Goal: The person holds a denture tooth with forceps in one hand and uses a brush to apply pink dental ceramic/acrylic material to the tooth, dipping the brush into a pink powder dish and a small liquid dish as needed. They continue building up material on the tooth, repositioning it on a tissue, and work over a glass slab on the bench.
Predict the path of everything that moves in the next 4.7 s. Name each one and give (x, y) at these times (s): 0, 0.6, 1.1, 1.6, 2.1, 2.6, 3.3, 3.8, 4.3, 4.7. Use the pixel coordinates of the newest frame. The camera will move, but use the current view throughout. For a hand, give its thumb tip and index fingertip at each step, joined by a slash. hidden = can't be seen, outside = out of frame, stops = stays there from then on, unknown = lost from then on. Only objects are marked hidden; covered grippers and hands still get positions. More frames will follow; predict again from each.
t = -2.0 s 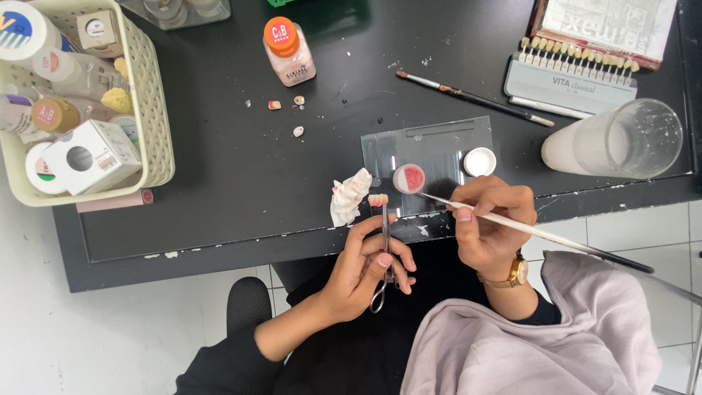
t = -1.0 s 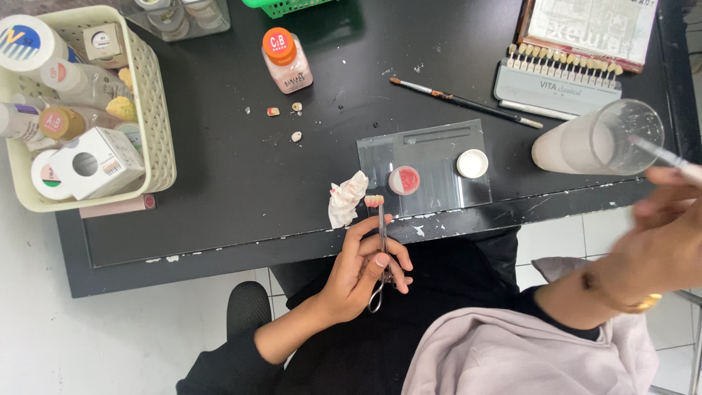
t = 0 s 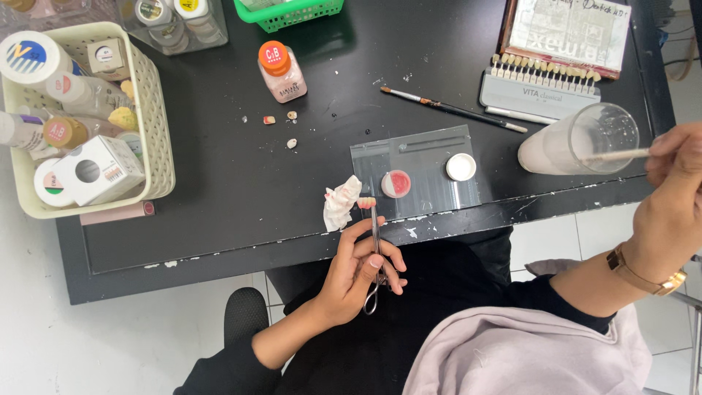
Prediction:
white-handled fine brush: (634, 154) (593, 238) (392, 227) (396, 234) (405, 238) (413, 243) (420, 239) (414, 247) (539, 221) (514, 191)
steel locking forceps: (375, 252) (348, 271) (345, 266) (349, 259) (351, 258) (353, 257) (361, 260) (359, 261) (381, 266) (392, 266)
denture teeth with pink gum: (366, 202) (311, 235) (308, 230) (315, 219) (317, 218) (320, 216) (334, 216) (331, 218) (379, 219) (407, 215)
left hand: (378, 259)/(381, 222) (349, 285)/(342, 242) (347, 280)/(340, 237) (350, 273)/(346, 231) (352, 272)/(346, 230) (355, 270)/(349, 229) (359, 272)/(357, 231) (357, 272)/(356, 230) (379, 273)/(388, 239) (393, 267)/(406, 241)
right hand: (689, 154)/(651, 160) outside/(671, 256) (411, 236)/(414, 227) (410, 244)/(413, 235) (423, 248)/(429, 241) (434, 257)/(430, 246) (432, 254)/(443, 238) (401, 252)/(399, 233) (525, 219)/(514, 208) (497, 191)/(481, 190)

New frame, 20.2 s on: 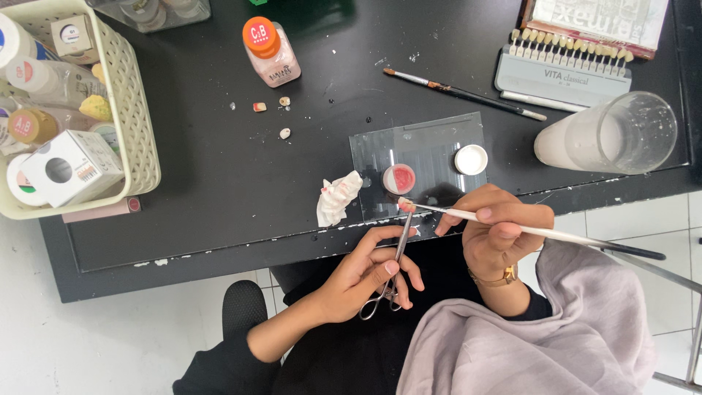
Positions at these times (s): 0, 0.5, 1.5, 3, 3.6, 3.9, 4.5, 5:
right hand: (512, 233)/(493, 209) (510, 233)/(492, 209) (513, 232)/(494, 209) (515, 232)/(497, 209) (518, 248)/(500, 217) (506, 247)/(491, 217) stops

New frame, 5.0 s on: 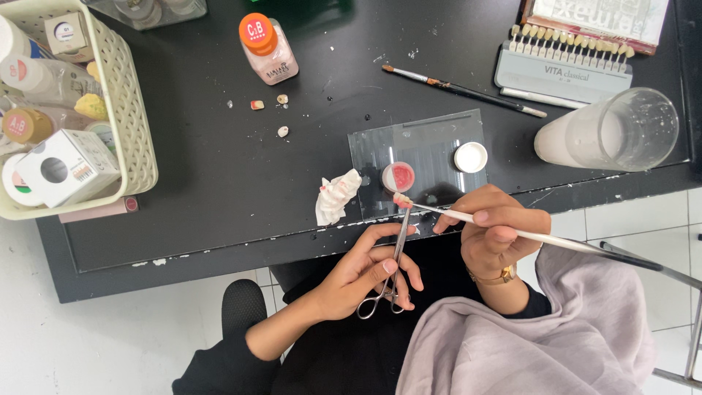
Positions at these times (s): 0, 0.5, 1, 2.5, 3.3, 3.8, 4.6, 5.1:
white-handled fine brush: (535, 236) (538, 235) (540, 235) (548, 216) (541, 206) (538, 209) (529, 213) (498, 224)
steel locking forceps: (396, 256) (396, 256) (396, 256) (355, 240) (309, 246) (323, 262) (375, 265) (373, 260)
denture teeth with pink gum: (403, 201) (403, 200) (402, 200) (311, 202) (245, 270) (263, 290) (360, 216) (364, 211)
left hand: (391, 261)/(409, 230) (391, 260)/(409, 231) (391, 260)/(409, 231) (351, 252)/(371, 204) (320, 251)/(322, 247) (335, 265)/(337, 264) (376, 266)/(389, 259) (377, 255)/(396, 250)
right hand: (507, 241)/(489, 213) (510, 240)/(492, 214) (512, 239)/(493, 213) (539, 218)/(524, 193) (529, 203)/(523, 182) (526, 212)/(515, 183) (521, 209)/(507, 184) (476, 191)/(503, 187)

